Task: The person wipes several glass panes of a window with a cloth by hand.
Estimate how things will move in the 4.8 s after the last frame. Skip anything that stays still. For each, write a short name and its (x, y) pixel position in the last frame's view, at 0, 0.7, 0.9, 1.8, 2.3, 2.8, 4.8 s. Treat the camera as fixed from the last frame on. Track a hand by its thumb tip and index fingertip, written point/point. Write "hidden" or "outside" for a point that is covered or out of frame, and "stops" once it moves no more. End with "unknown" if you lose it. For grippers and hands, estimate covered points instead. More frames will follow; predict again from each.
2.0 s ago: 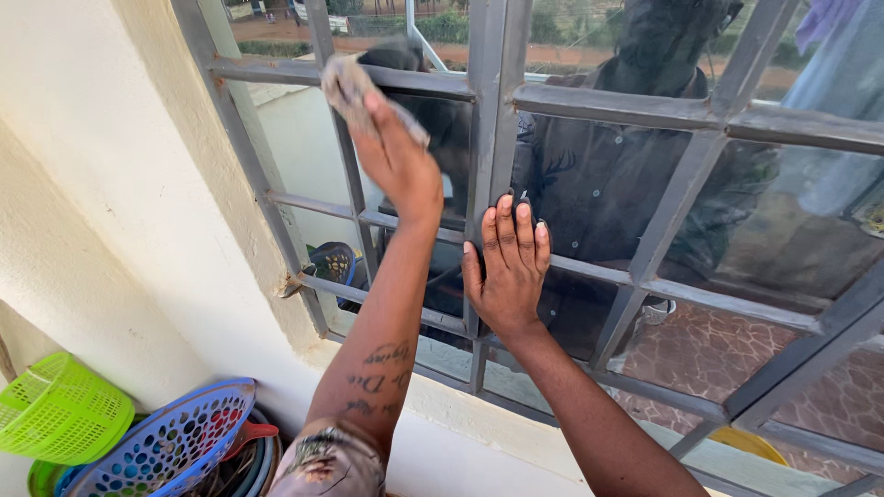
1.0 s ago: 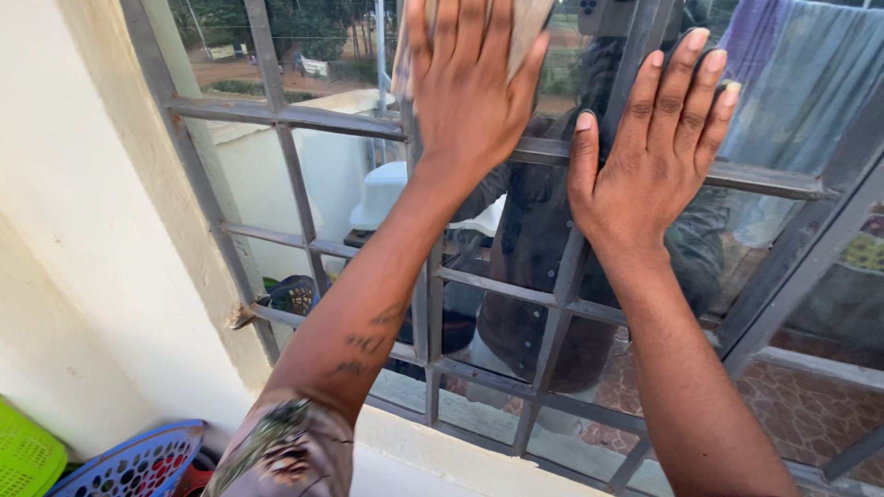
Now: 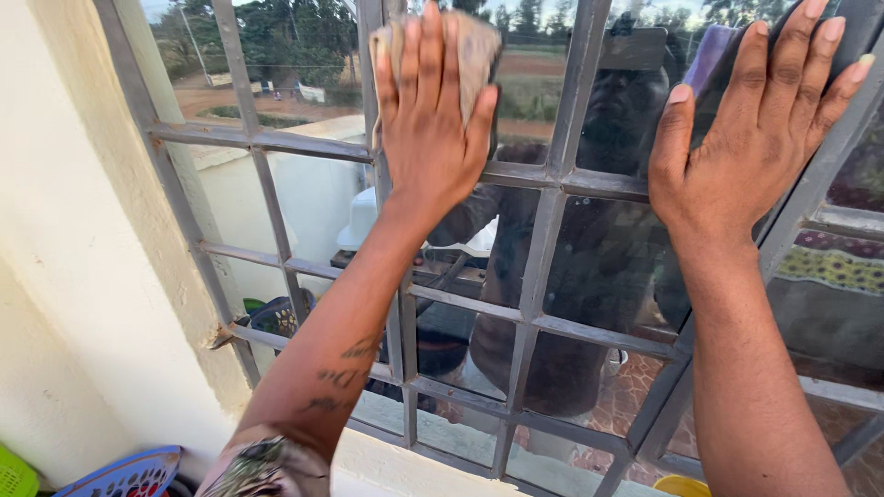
beige cleaning cloth: (435, 66) (448, 44) (452, 78) (665, 40) (589, 12) outside outside
left hand: (497, 90)/(456, 23) (520, 37)/outside (498, 97)/(460, 33) (692, 85)/(687, 2) (611, 59)/outside outside outside
right hand: (688, 96)/(756, 32) (654, 131)/(700, 66) (642, 129)/(690, 66) (681, 124)/(749, 67) (674, 120)/(731, 87) (670, 26)/outside outside

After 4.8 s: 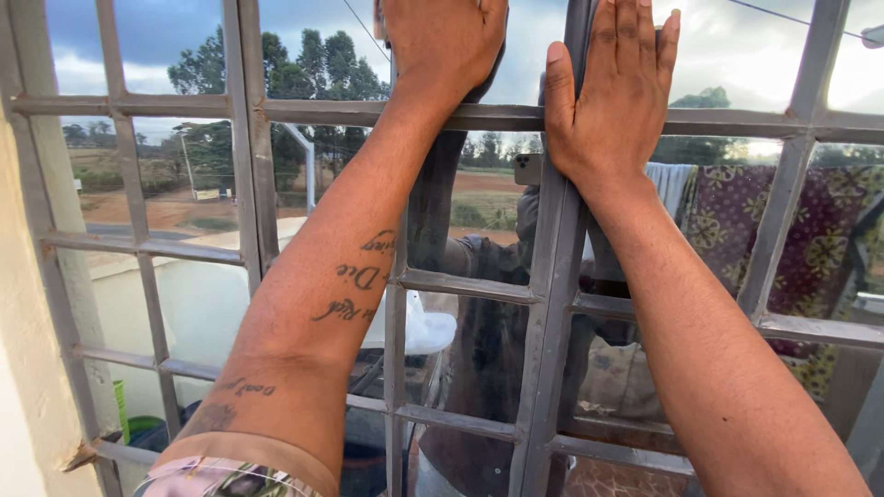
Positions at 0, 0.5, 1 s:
beige cleaning cloth: (381, 17) (377, 36) hidden
left hand: outside/(480, 8) (487, 12)/(469, 13) unknown

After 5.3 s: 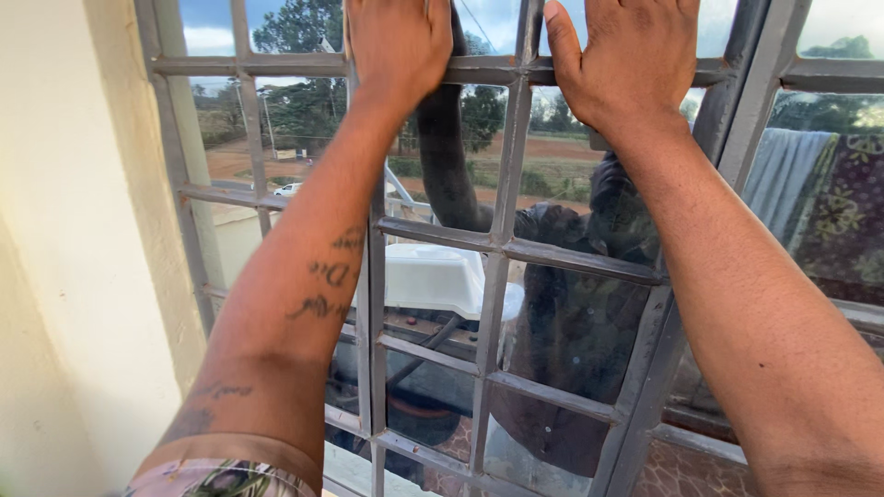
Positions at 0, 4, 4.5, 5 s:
beige cleaning cloth: hidden (400, 7) (463, 48) (455, 71)
left hand: (439, 2)/(421, 4) (438, 18)/outside (489, 71)/(490, 14) (469, 84)/(466, 45)
right hand: (562, 20)/outside (555, 40)/outside (565, 49)/(577, 9) (544, 76)/(569, 40)

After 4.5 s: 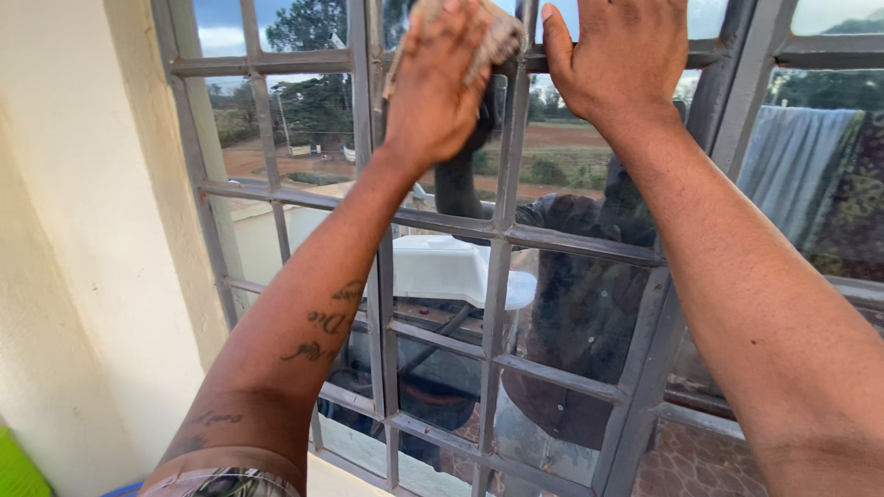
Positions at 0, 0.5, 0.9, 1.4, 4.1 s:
beige cleaning cloth: (463, 34) (455, 59) (661, 78) (839, 9) outside
left hand: (489, 57)/outside (469, 71)/(465, 31) (632, 126)/(635, 61) (591, 113)/(569, 53) (587, 132)/(556, 71)
right hand: (564, 30)/outside (544, 59)/(568, 21) (660, 72)/(613, 65) (771, 36)/outside outside

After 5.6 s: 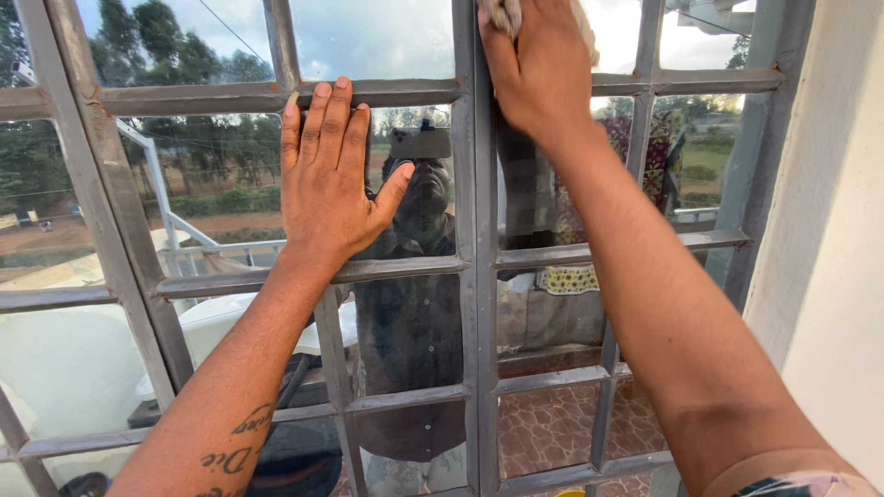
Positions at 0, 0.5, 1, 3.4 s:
beige cleaning cloth: (539, 17) outside outside hidden
left hand: (409, 166)/(360, 109) (407, 171)/(359, 114) (397, 167)/(347, 108) (391, 169)/(340, 105)
right hand: (493, 26)/outside outside outside outside

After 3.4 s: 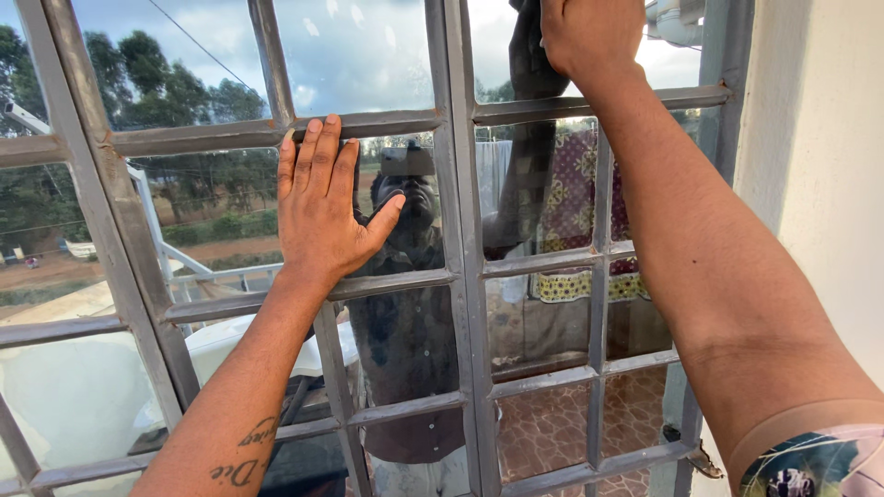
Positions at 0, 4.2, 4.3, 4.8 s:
beige cleaning cloth: hidden (657, 14) (657, 15) (727, 96)
left hand: (397, 198)/(351, 143) (534, 159)/(485, 103) (534, 158)/(485, 102) (525, 153)/(482, 99)
right hand: outside/(565, 4) (607, 8)/outside (608, 18)/(610, 13) (701, 110)/(718, 73)

